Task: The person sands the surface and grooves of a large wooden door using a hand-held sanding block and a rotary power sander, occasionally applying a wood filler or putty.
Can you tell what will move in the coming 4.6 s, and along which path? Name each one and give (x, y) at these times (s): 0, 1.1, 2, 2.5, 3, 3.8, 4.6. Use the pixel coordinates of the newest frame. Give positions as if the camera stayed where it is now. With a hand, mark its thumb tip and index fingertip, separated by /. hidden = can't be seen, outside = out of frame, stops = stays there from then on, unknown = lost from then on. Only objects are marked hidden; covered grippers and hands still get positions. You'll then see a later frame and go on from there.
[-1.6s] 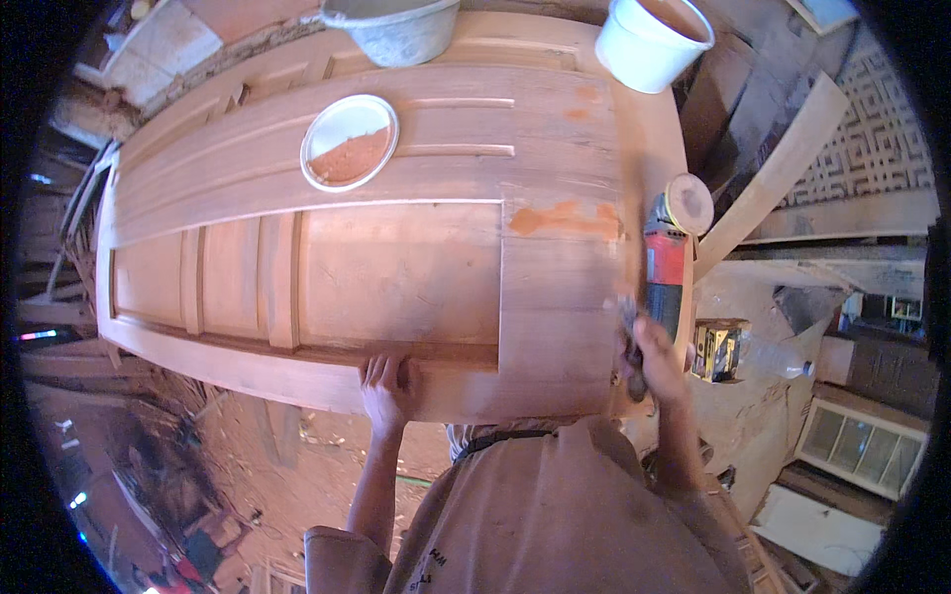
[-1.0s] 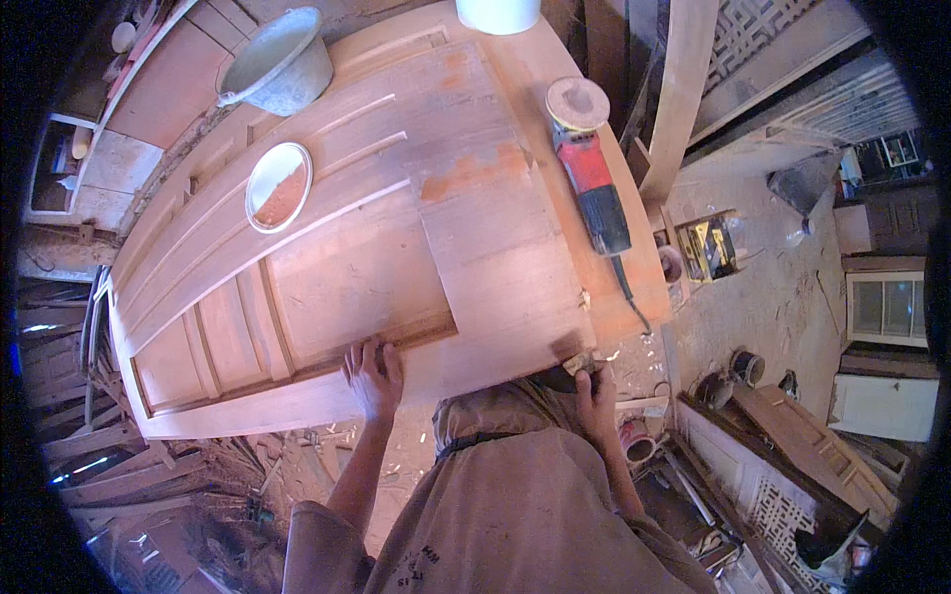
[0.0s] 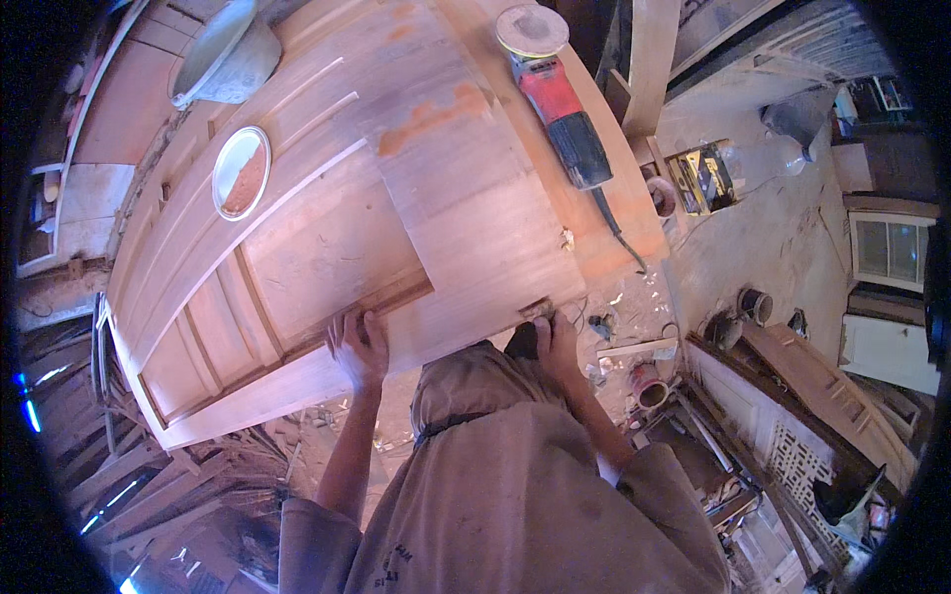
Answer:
putty knife: (538, 312) (587, 319) (548, 317) (610, 245) outside outside outside
white bucket lid: (241, 172) (241, 172) (241, 172) (241, 172) (241, 172) (241, 172) (232, 122)
left hand: (368, 315)/(360, 312) (371, 310)/(363, 309) (369, 312)/(362, 313) (362, 313)/(363, 330) (369, 321)/(368, 326) (276, 210)/(255, 205) (194, 143)/(194, 146)
right hand: (537, 318)/(544, 321) (593, 323)/(599, 330) (546, 321)/(567, 311) (609, 244)/(617, 233) outside outside outside

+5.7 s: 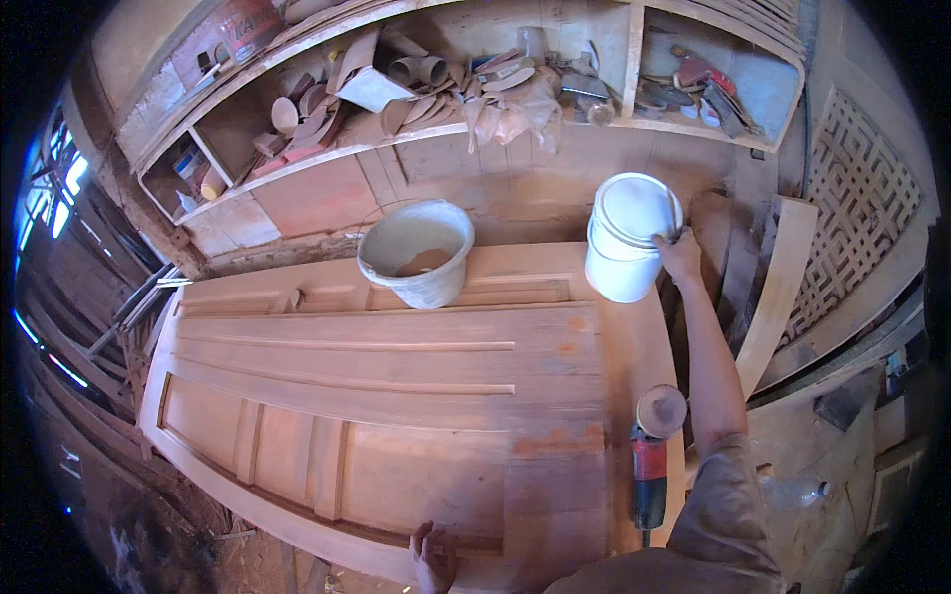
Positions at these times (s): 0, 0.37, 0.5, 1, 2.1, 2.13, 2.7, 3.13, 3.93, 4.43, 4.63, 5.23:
putty knife: hidden hidden hidden (689, 250) (624, 205) stops
white bucket lid: (639, 209) (642, 212) (638, 213) (642, 215) (673, 241) stops
right hand: (662, 231)/(682, 230) (676, 223)/(690, 226) (672, 225)/(687, 225) (678, 231)/(689, 218) (610, 214)/(638, 192) (611, 214)/(637, 191) (735, 513)/(749, 502) (718, 517)/(753, 492) (733, 514)/(743, 489) (758, 511)/(766, 491) (747, 521)/(749, 515) (723, 508)/(737, 502)

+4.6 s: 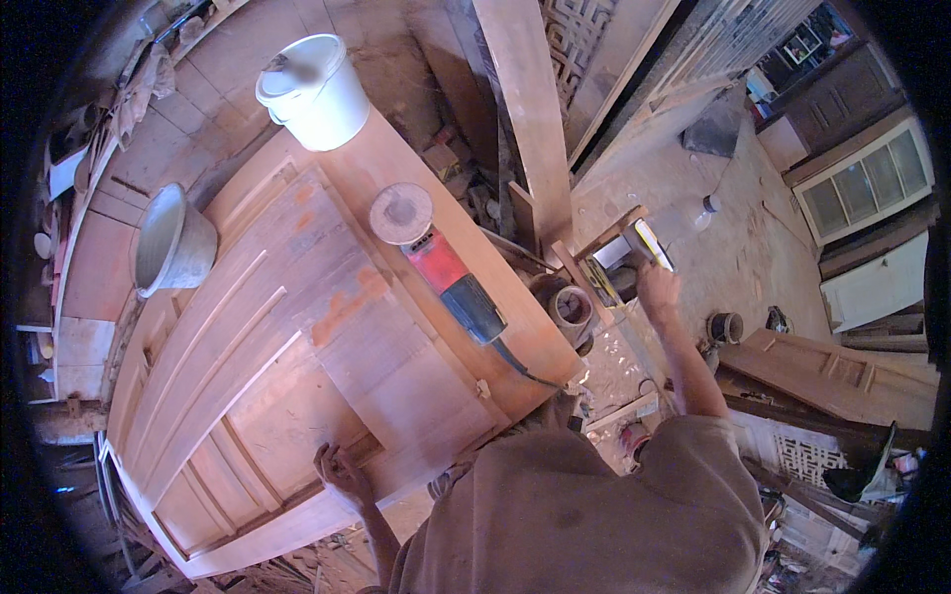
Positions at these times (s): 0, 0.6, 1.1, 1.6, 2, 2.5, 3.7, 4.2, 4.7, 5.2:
plastic bag of sanding discs: hidden (615, 270) (631, 265) (624, 288) (448, 405) (430, 426) (444, 421) (488, 414) (576, 406) (631, 249)
white-backed sanding disc: hidden hidden hidden hidden hidden hidden (466, 398) (590, 329) (549, 363) hidden
left hand: (339, 451)/(334, 446) (338, 455)/(333, 451) (341, 451)/(337, 446) (357, 454)/(349, 447) (453, 422)/(421, 361) (469, 457)/(401, 392) (478, 442)/(421, 388) (511, 434)/(472, 374) (576, 442)/(592, 386) (467, 460)/(449, 417)
right hand: (644, 276)/(643, 268) (613, 273)/(627, 260) (632, 269)/(649, 258) (614, 309)/(628, 280) (469, 445)/(459, 415) (468, 420)/(468, 395) (482, 394)/(485, 363) (598, 371)/(596, 350) (587, 417)/(577, 374) (608, 282)/(635, 260)

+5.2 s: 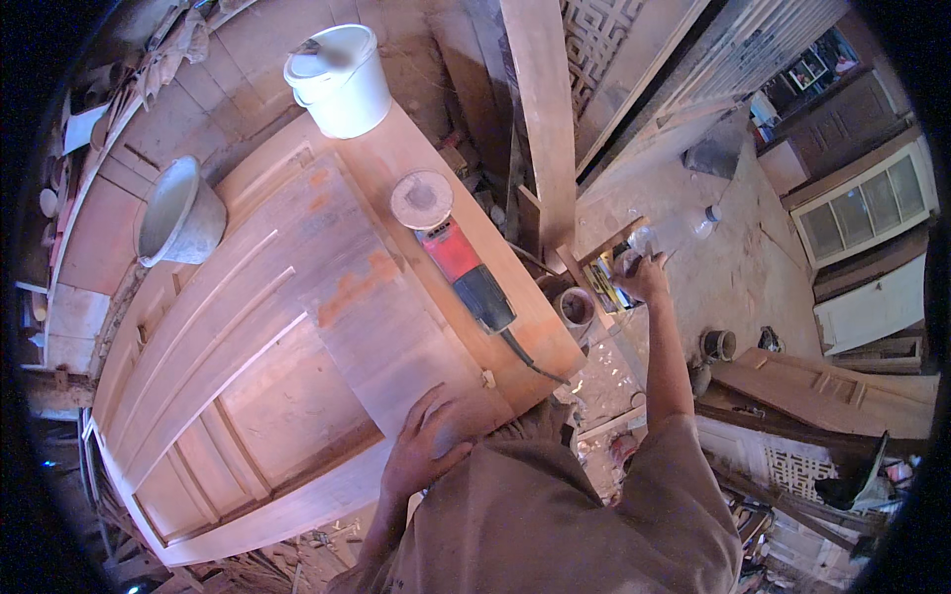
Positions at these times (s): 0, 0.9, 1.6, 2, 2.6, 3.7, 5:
white-backed sanding disc: hidden hidden hidden hidden hidden (452, 450) outside
left hand: (470, 448)/(453, 403) (464, 420)/(441, 380) (454, 411)/(438, 375) (453, 408)/(436, 371) (467, 418)/(451, 384) (443, 459)/(458, 450) outside
right hand: (611, 283)/(638, 264) (626, 266)/(641, 252) (632, 265)/(636, 256) (639, 264)/(647, 256) (642, 239)/(663, 231) (464, 435)/(483, 437) outside

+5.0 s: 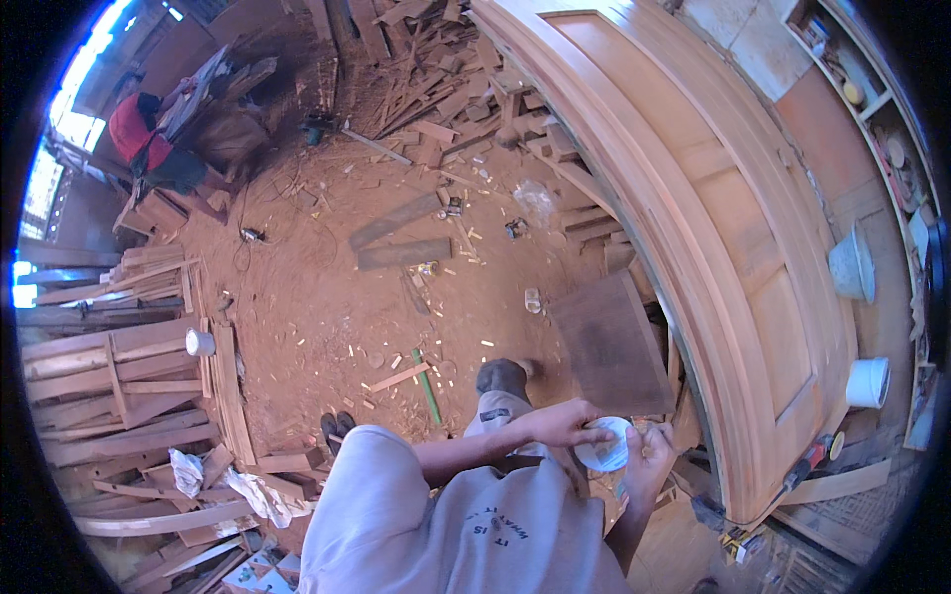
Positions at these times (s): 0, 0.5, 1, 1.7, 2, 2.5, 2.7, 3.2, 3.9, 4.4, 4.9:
white-backed sanding disc: (605, 444) (574, 451) (540, 346) (440, 128) (439, 77) (425, 55) (399, 54) (359, 133) (402, 124) (393, 147) (359, 115)
small wooden block: hidden hidden hidden hidden hidden hidden hidden (431, 155) (431, 155) (425, 156) (390, 38)
left hand: (611, 440)/(603, 436) (579, 452)/(596, 446) (542, 342)/(551, 347) (431, 115)/(456, 119) (422, 62)/(453, 65) (414, 50)/(443, 61) (384, 38)/(411, 46) (355, 123)/(366, 138) (398, 119)/(405, 129) (383, 141)/(398, 152) (348, 109)/(366, 112)
right hand: (630, 432)/(644, 451) (610, 441)/(602, 449) (557, 356)/(562, 365) (454, 110)/(452, 119) (454, 65)/(452, 75) (438, 38)/(433, 46) (423, 45)/(422, 53) (460, 124)/(467, 134) (432, 179)/(444, 185) (424, 162)/(434, 173) (411, 41)/(396, 47)

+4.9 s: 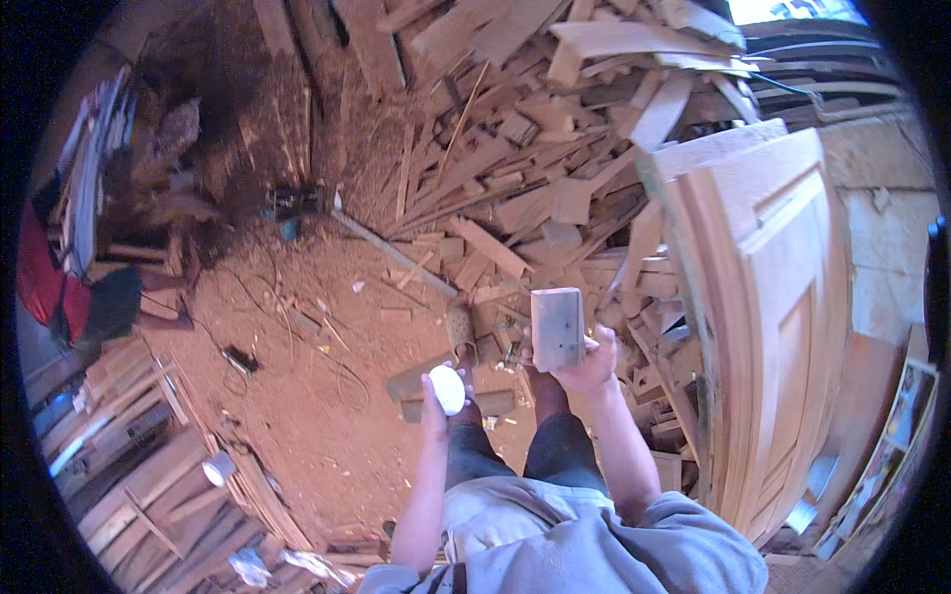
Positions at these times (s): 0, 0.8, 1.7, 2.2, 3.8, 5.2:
white-backed sanding disc: (447, 389) (623, 486) (738, 486) (777, 479) (769, 528) (773, 521)
small wooden block: (557, 328) (669, 527) (745, 547) (761, 542) (774, 542) (774, 535)
left hand: (420, 373)/(449, 362) (628, 470)/(642, 465) (754, 471)/(747, 472) (790, 466)/(782, 469) unknown
right hand: (595, 329)/(547, 310) (670, 517)/(668, 509) (735, 540)/(735, 549) (750, 536)/(751, 545) (762, 539)/(768, 533) (759, 532)/(767, 527)

